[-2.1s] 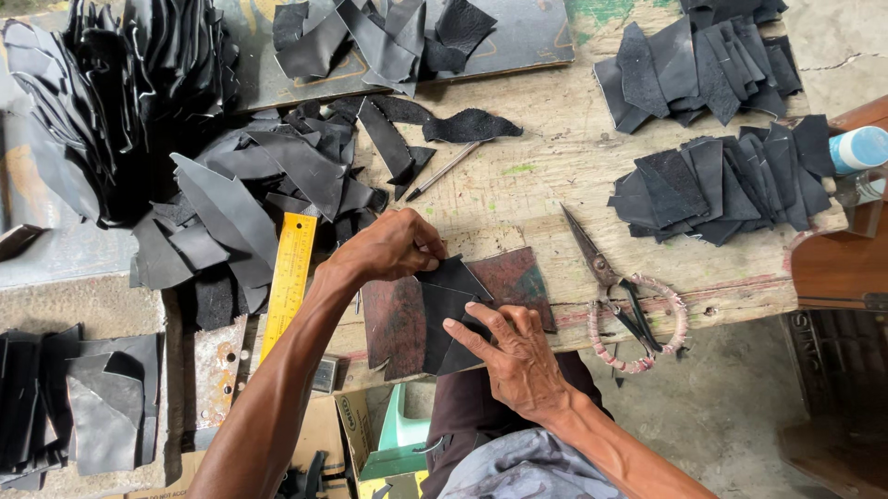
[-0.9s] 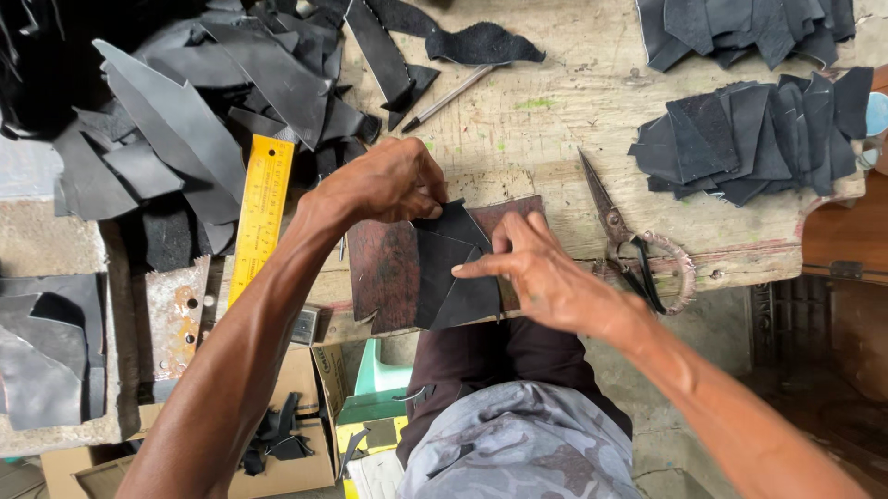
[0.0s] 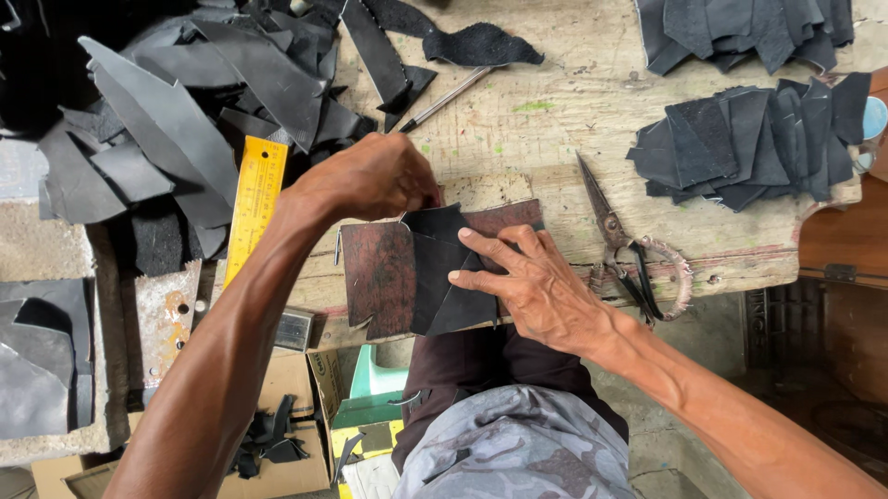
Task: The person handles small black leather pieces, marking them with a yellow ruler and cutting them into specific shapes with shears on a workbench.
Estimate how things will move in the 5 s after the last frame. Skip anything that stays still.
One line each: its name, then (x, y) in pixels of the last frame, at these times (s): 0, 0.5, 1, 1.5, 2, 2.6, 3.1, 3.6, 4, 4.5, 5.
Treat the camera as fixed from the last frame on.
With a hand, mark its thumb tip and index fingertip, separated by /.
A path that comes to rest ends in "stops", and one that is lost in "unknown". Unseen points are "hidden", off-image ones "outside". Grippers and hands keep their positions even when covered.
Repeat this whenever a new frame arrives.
angular black leather patch: (450, 270) (450, 274) (450, 272) (449, 268) (456, 277) (416, 278) (539, 127) (633, 131) (645, 146) stops
shears with wrapped handles: (620, 241) (620, 241) (620, 241) (620, 241) (620, 241) (620, 241) (620, 241) (620, 241) (623, 224) (581, 224) (563, 219)
reddish-brown cutting mat: (443, 269) (443, 269) (443, 269) (443, 269) (445, 262) (440, 261) (448, 256) (457, 255) (469, 265) (451, 264) (451, 264)
left hand: (414, 206)/(436, 196) (410, 221)/(419, 203) (409, 220)/(418, 204) (408, 216)/(417, 199) (404, 264)/(400, 265) (397, 277)/(411, 240) (394, 264)/(357, 194) (405, 261)/(379, 204) (404, 227)/(400, 198) (370, 204)/(366, 181) outside
right hand: (510, 292)/(459, 278) (518, 298)/(460, 283) (519, 297)/(459, 283) (494, 284)/(460, 279) (482, 266)/(472, 235) (441, 261)/(445, 203) (593, 130)/(593, 97) (674, 125)/(720, 85) (608, 254)/(626, 221) (573, 254)/(590, 222) (561, 253)/(570, 224)

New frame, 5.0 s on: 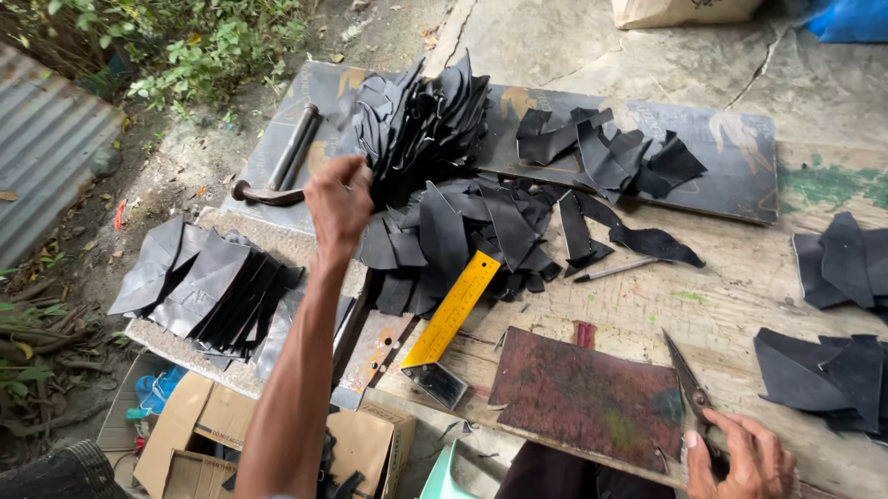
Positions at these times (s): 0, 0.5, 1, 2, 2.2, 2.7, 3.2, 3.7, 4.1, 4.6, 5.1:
small curved black leather piece: (341, 150) (342, 163) (454, 318) (585, 404) (587, 411) (584, 400) stops
blue-grey leather strip: hidden hidden hidden (601, 423) (600, 424) (595, 421) (614, 404) (611, 406) stops
left hand: (366, 168)/(361, 156) (348, 194)/(344, 168) (471, 329)/(460, 321) (585, 399)/(589, 353) (590, 398)/(608, 368) (557, 399)/(551, 395) (573, 414)/(561, 415) (575, 413)/(563, 411) (568, 427)/(581, 388) stops
right hand: (693, 441)/(709, 417) (697, 449)/(714, 424) (686, 439)/(708, 411) (610, 444)/(612, 405) (614, 441)/(619, 405) (624, 428)/(629, 403) (612, 432)/(612, 402) (614, 433)/(606, 406) (609, 438)/(602, 399) (602, 439)/(603, 392) (614, 418)/(600, 385)

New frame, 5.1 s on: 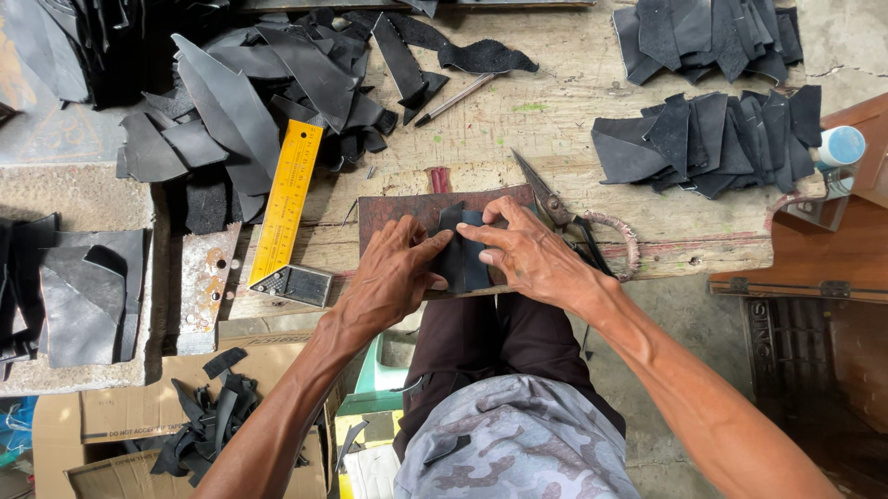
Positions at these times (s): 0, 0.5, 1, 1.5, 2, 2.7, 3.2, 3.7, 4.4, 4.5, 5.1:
right hand: (481, 257)/(462, 230) (469, 280)/(461, 226) (476, 286)/(464, 234) (488, 288)/(467, 240) (494, 274)/(468, 237) (489, 273)/(462, 247) (490, 272)/(465, 243) (476, 285)/(458, 240) (485, 278)/(464, 231) stops

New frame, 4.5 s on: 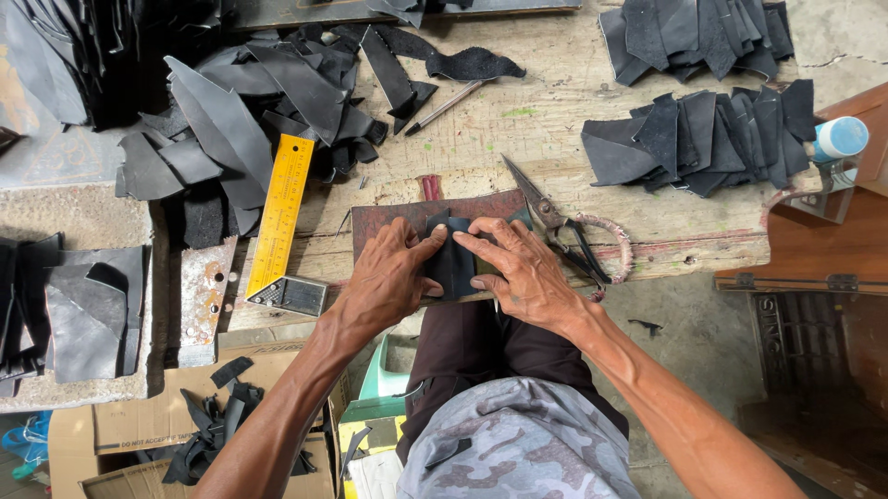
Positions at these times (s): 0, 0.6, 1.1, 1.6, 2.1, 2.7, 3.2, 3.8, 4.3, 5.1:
small curved black leather piece: (440, 256) (441, 253) (441, 253) (441, 254) (446, 256) (431, 242) (390, 260) (384, 246) (393, 240) (457, 251)
blue-grey leather strip: (462, 258) (464, 255) (463, 257) (464, 257) (466, 259) (438, 270) (403, 282) (416, 269) (396, 268) (478, 269)
shears with wrapped handles: (558, 225) (558, 225) (558, 225) (558, 225) (558, 225) (558, 225) (558, 225) (552, 236) (554, 238) (536, 315)
left hand: (437, 293)/(442, 225) (438, 294)/(443, 229) (437, 296)/(443, 238) (440, 286)/(446, 237) (442, 289)/(446, 243) (408, 305)/(411, 277) (410, 273)/(385, 248) (398, 262)/(378, 241) (405, 260)/(383, 238) (462, 283)/(446, 254)
right hand: (476, 285)/(456, 236) (480, 283)/(459, 231) (478, 286)/(460, 236) (470, 279)/(462, 233) (455, 242)/(466, 219) (481, 254)/(483, 238) (503, 277)/(495, 257) (589, 282)/(592, 238) (583, 284)/(593, 233) (495, 250)/(492, 239)

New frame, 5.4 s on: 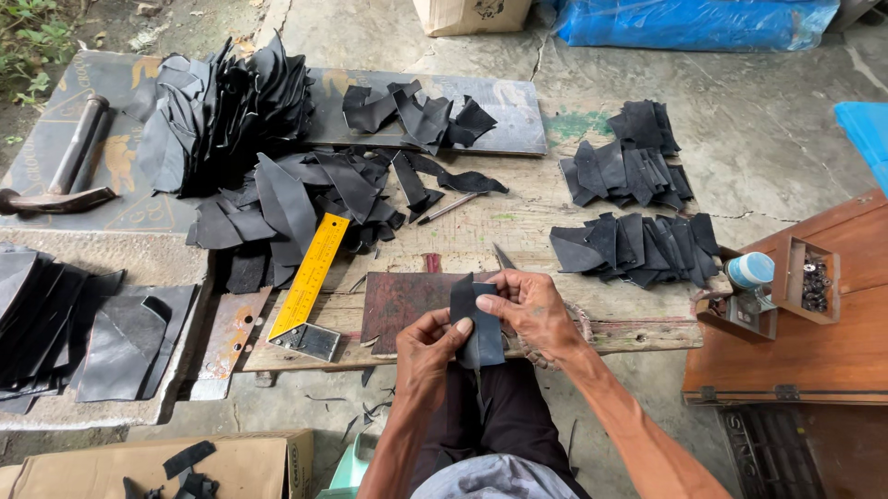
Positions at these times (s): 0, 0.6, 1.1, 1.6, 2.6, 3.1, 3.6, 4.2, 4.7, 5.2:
small curved black leather piece: (463, 312) (441, 325) (436, 322) (429, 321) (462, 373) (425, 370) (451, 396) hidden hidden (437, 310)
blue-grey leather strip: (487, 327) (466, 335) (457, 328) (452, 330) hidden hidden hidden (806, 407) outside hidden
left hand: (465, 326)/(465, 313) (451, 310)/(444, 298) (446, 310)/(431, 287) (453, 309)/(436, 288) (436, 354)/(436, 337) (419, 349)/(407, 318) (449, 358)/(459, 352) (424, 272)/(424, 264) (435, 299)/(431, 290) (431, 303)/(425, 306)
right hand: (482, 302)/(477, 291) (474, 325)/(470, 304) (466, 349)/(466, 343) (464, 346)/(470, 353) (495, 338)/(488, 335) (491, 359)/(491, 346) (465, 353)/(475, 353) (816, 403)/(822, 403) (847, 401)/(839, 392) (437, 341)/(444, 344)

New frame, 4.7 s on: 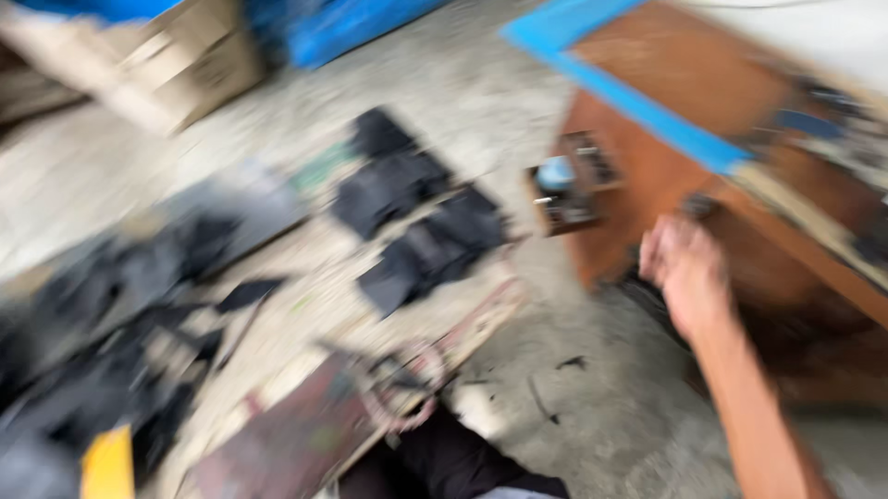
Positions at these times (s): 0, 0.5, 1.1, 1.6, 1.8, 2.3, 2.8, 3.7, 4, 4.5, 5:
small curved black leather piece: hidden (306, 428) (234, 199) (230, 210) stops
broad rounded black leather piece: hidden hidden hidden hidden hidden hidden outside outside outside (41, 439) (282, 412)
left hand: (272, 414)/(267, 404) (272, 419)/(274, 422) (263, 431)/(250, 420) (250, 441)/(241, 429) (255, 442)/(244, 431) (150, 497)/(124, 492) outside outside outside (28, 466)/(24, 467) (271, 422)/(273, 418)
right hand: (666, 233)/(660, 227) (308, 443)/(321, 437) (223, 199)/(226, 199) (255, 237)/(252, 230) (226, 268)/(223, 255) (324, 397)/(320, 384) (320, 405)/(316, 393) (342, 400)/(340, 392) (346, 404)/(343, 395) (305, 404)/(300, 396) (342, 392)/(325, 383)

